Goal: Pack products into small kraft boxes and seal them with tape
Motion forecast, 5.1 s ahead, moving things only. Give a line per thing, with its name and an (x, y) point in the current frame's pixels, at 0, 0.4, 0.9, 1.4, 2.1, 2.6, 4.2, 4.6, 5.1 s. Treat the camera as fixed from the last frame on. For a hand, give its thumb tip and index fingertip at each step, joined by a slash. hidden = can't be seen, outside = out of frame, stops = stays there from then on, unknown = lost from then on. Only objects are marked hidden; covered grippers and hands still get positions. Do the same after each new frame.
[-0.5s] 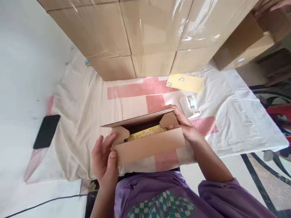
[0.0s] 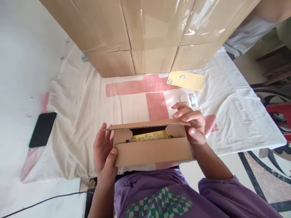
left hand: (118, 147)/(103, 129) (116, 145)/(126, 141) (158, 162)/(149, 136) (156, 160)/(148, 135) (152, 156)/(148, 134) (151, 154)/(148, 136) stops
right hand: (188, 131)/(183, 121) (181, 144)/(169, 139) (181, 143)/(170, 140) (182, 155)/(171, 139) (206, 104)/(200, 104) (196, 106)/(204, 110) unknown

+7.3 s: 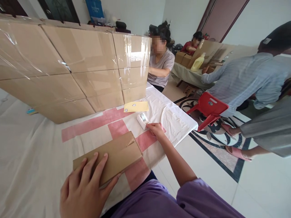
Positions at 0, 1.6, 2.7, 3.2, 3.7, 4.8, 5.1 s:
small kraft box: (109, 159) (111, 160) (103, 164) (95, 169) (98, 167) (111, 158) (114, 158)
piece of clear tape: hidden (145, 132) (110, 153) (109, 149) (109, 151) (112, 154) (112, 154)
left hand: (112, 171)/(103, 153) (114, 170)/(104, 155) (104, 156)/(102, 161) (102, 151)/(97, 155) (104, 147)/(102, 151) (112, 155)/(107, 149) (112, 156)/(106, 152)
right hand: (146, 124)/(147, 128) (146, 130)/(144, 133) (116, 156)/(113, 153) (109, 152)/(118, 133) (108, 155)/(115, 134) (136, 104)/(135, 104) (134, 104)/(133, 105)

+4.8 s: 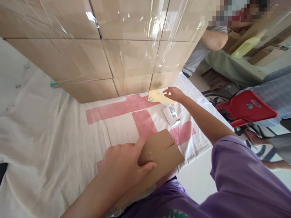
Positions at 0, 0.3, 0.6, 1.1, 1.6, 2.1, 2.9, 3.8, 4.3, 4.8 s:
small white label sticker: (160, 94) hidden hidden hidden hidden (176, 147) (175, 147) (173, 147) stops
left hand: (150, 159)/(141, 148) (149, 160)/(139, 151) (148, 159)/(138, 151) (146, 160)/(133, 154) (145, 161)/(134, 155) (147, 161)/(136, 155) stops
right hand: (165, 95)/(164, 93) (161, 93)/(159, 94) (173, 94)/(173, 97) (181, 142)/(178, 146) (179, 145)/(175, 148) (177, 147)/(174, 149) (177, 148)/(173, 148) (174, 149)/(170, 145) (177, 157)/(174, 149) (178, 159)/(176, 151)

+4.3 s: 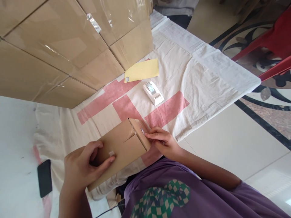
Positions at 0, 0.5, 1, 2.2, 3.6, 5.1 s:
small kraft box: (118, 153) (118, 153) (117, 152) (119, 150) (258, 104) hidden
right hand: (155, 140)/(143, 135) (156, 141)/(145, 136) (154, 140)/(142, 132) (146, 153)/(142, 137) outside (33, 125)/(57, 125)

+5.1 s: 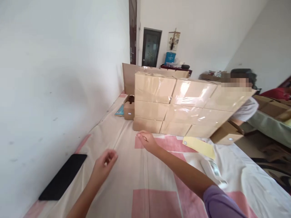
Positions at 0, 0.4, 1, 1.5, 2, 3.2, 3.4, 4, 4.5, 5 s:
small kraft box: (130, 109) (130, 109) (131, 105) (125, 133) (165, 158) (170, 160) stops
blue and white snack pouch: (120, 111) (121, 111) (122, 111) (108, 153) (154, 180) (151, 181) (151, 181) (154, 184) (156, 184) outside
small white label sticker: (130, 113) hidden hidden hidden hidden (188, 173) (189, 173) (204, 163) (204, 156) (204, 150)
right hand: (138, 134)/(139, 142) (118, 111)/(122, 104) (123, 109)/(123, 107) (107, 149)/(112, 148) (188, 185)/(182, 180) (189, 172)/(187, 170) (189, 172)/(188, 171) (203, 164)/(203, 165) (197, 146)/(201, 143) outside/(194, 211)

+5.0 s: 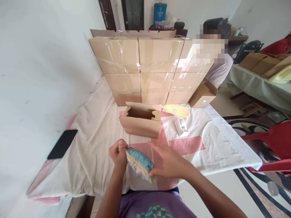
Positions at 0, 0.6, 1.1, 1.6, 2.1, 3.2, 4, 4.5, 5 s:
small kraft box: (141, 121) (143, 121) (147, 130) (147, 129) (147, 126) (144, 124) (139, 124) stops
blue and white snack pouch: (140, 163) (190, 110) (137, 121) (137, 127) (144, 123) stops
left hand: (121, 138)/(125, 148) (134, 123)/(132, 120) (136, 136)/(134, 136) (134, 136)/(132, 134) (137, 135)/(134, 128) (144, 128)/(142, 119) (167, 139)/(168, 138) (186, 135)/(182, 118) (186, 135)/(182, 119)
right hand: (153, 172)/(148, 145) (175, 124)/(177, 111) (148, 122)/(139, 118) (143, 132)/(141, 130) (168, 130)/(161, 125) (156, 120)/(154, 121) (194, 125)/(190, 124) (184, 127)/(186, 130) (186, 131)/(190, 136)

